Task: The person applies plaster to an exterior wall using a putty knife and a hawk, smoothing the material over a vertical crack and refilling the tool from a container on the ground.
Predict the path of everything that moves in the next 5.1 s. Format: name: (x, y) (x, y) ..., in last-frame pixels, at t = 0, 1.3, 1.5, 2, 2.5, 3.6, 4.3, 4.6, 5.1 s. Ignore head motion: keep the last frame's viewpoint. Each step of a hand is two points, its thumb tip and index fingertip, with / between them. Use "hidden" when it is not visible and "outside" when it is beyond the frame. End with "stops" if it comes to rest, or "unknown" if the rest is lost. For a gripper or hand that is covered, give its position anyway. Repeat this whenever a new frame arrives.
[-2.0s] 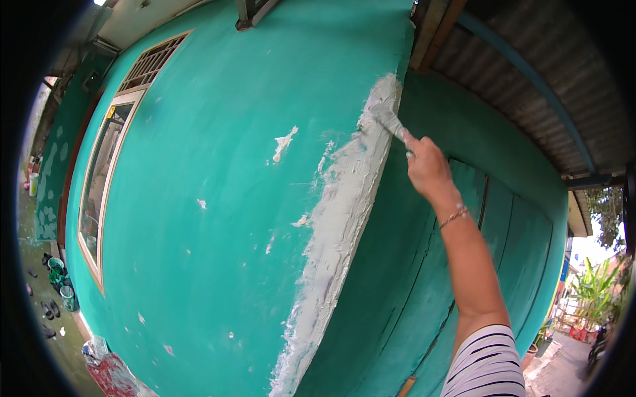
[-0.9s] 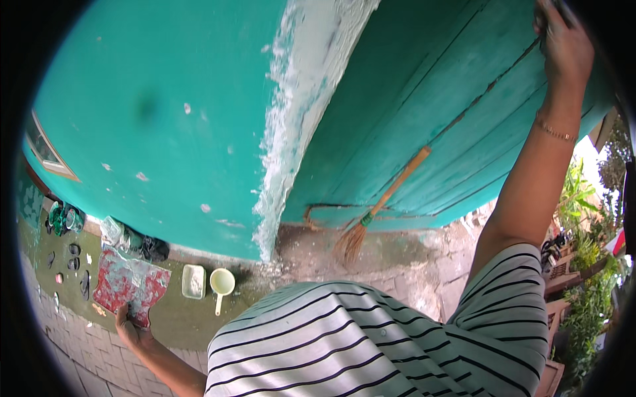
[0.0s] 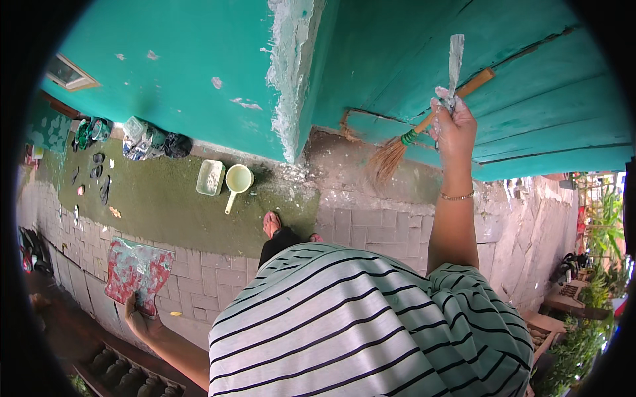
plaster-coated putty knife: (452, 84) (209, 178) (196, 177) (189, 185) (128, 155) (170, 141) (245, 182) (242, 177) (213, 167)
red plaster-stained hawk: (138, 273) (160, 304) (165, 309) (165, 335) (155, 312) (152, 301) (230, 251) (250, 254) (255, 252)
left hand: (130, 293)/(129, 284) (152, 312)/(153, 307) (156, 320)/(158, 315) (161, 347)/(162, 342) (148, 324)/(150, 319) (146, 313)/(147, 308) (227, 257)/(228, 251) (248, 259)/(249, 254) (254, 259)/(256, 256)
right hand: (431, 100)/(435, 93) (220, 191)/(225, 189) (196, 185)/(196, 182) (195, 201)/(196, 197) (126, 178)/(135, 178) (173, 160)/(171, 155) (251, 183)/(254, 181) (247, 180)/(249, 176) (220, 168)/(220, 166)

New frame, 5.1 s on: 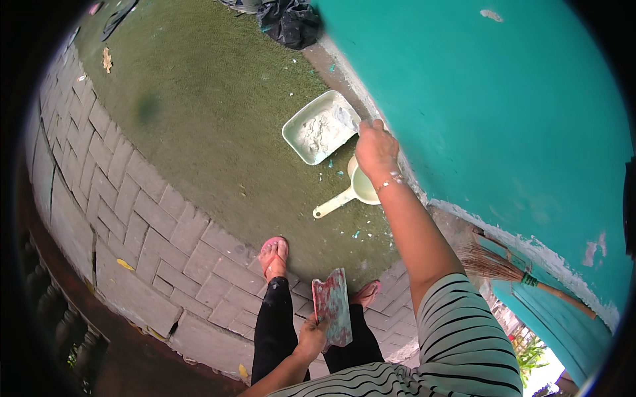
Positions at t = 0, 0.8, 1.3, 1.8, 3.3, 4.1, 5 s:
plaster-coated putty knife: (352, 122) (337, 119) (331, 127) (334, 140) (325, 151) (325, 172) (322, 150)
rectangular plastic tub of plaster: (320, 127) (320, 127) (315, 132) (314, 134) (302, 155) stops
right hand: (368, 139)/(366, 132) (338, 137)/(343, 133) (337, 141)/(339, 137) (336, 150)/(340, 150) (331, 164)/(332, 163) (365, 167)/(363, 170) (317, 161)/(321, 159)

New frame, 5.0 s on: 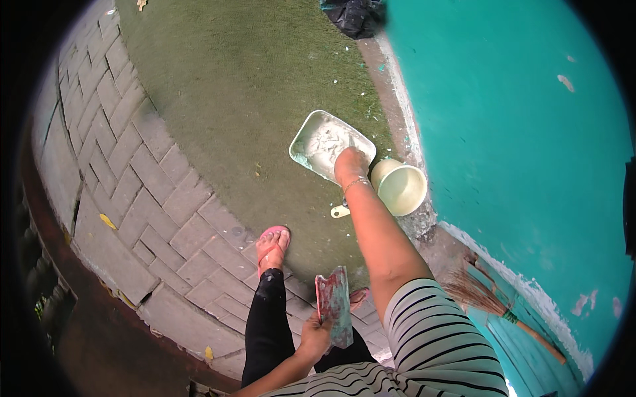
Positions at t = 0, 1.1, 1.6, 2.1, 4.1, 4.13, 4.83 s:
plaster-coated putty knife: (351, 147) (336, 151) (334, 162) (350, 166) (343, 171) (344, 170) (335, 153)
rectangular plastic tub of plaster: (331, 147) (331, 150) (332, 150) (337, 151) (345, 147) stops
right hand: (344, 157)/(347, 156) (334, 153)/(337, 154) (332, 161)/(335, 160) (340, 163)/(344, 165) (342, 158)/(343, 164) (341, 156)/(342, 164) (334, 156)/(343, 145)

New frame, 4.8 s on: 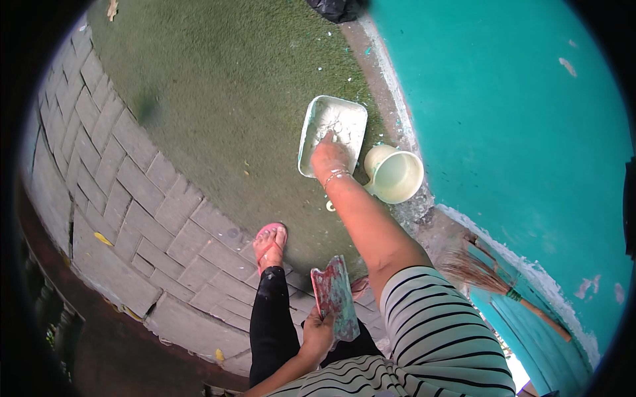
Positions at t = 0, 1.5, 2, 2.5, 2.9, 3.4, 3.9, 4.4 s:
plaster-coated putty knife: (326, 144) (362, 169) (366, 162) (328, 149) (323, 162) (372, 158) (333, 186) (443, 256)
right hand: (325, 147)/(334, 135) (333, 148)/(334, 149) (330, 136)/(342, 144) (329, 158)/(329, 155) (330, 174)/(329, 172) (382, 167)/(382, 166) (343, 199)/(342, 197) (445, 278)/(453, 244)

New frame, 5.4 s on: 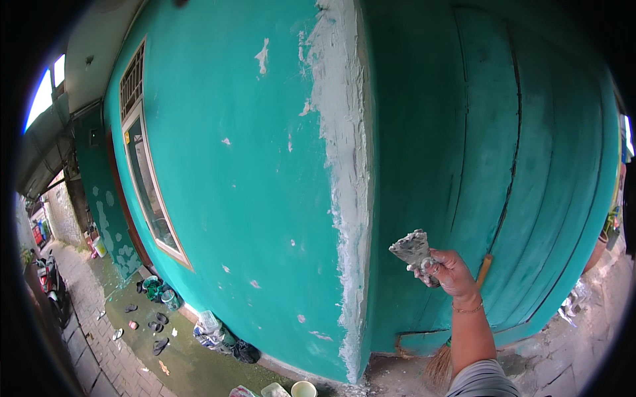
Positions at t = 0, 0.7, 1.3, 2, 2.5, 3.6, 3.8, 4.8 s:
plaster-coated putty knife: (415, 256) (397, 180) (381, 180) (411, 175) (377, 160) (382, 193) (375, 222) (374, 119)
red plaster-stained hawk: (241, 392) (239, 354) (225, 356) (226, 362) (227, 360) (231, 355) (232, 358) (234, 361)
left hand: outside (232, 372)/(220, 360) (221, 372)/(208, 366) (220, 377)/(210, 371) (222, 375)/(214, 363) (221, 371)/(216, 359) (221, 374)/(215, 362) (226, 376)/(217, 366)
right hand: (425, 266)/(415, 261) (417, 193)/(427, 193) (394, 187)/(403, 188) (434, 191)/(439, 190) (414, 177)/(378, 154) (407, 222)/(384, 194) (405, 247)/(381, 222) (407, 134)/(377, 120)

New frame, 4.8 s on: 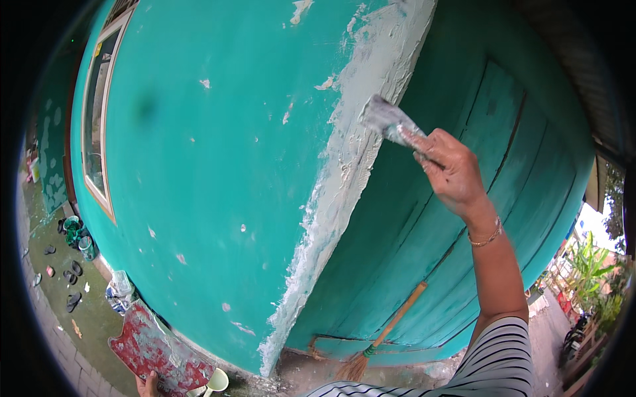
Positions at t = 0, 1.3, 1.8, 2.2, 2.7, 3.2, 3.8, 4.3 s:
plaster-coated putty knife: (399, 129) (389, 146) (419, 86) (428, 41) (392, 120) (337, 266) (390, 98) (353, 203)
red plaster-stained hawk: (159, 351) (168, 331) (160, 331) (153, 319) (161, 330) (147, 346) (144, 353) (155, 353)
left hand: (153, 371)/(140, 355) (165, 355)/(157, 341) (164, 360)/(160, 351) (164, 354)/(164, 346) (158, 356)/(154, 345) (138, 362)/(136, 355) (132, 365)/(129, 355) (148, 369)/(141, 350)
right hand: (423, 158)/(405, 133) (414, 166)/(391, 147) (437, 113)/(428, 88) (446, 66)/(435, 45) (411, 142)/(399, 112) (359, 276)/(330, 261) (423, 132)/(390, 100) (372, 207)/(364, 197)

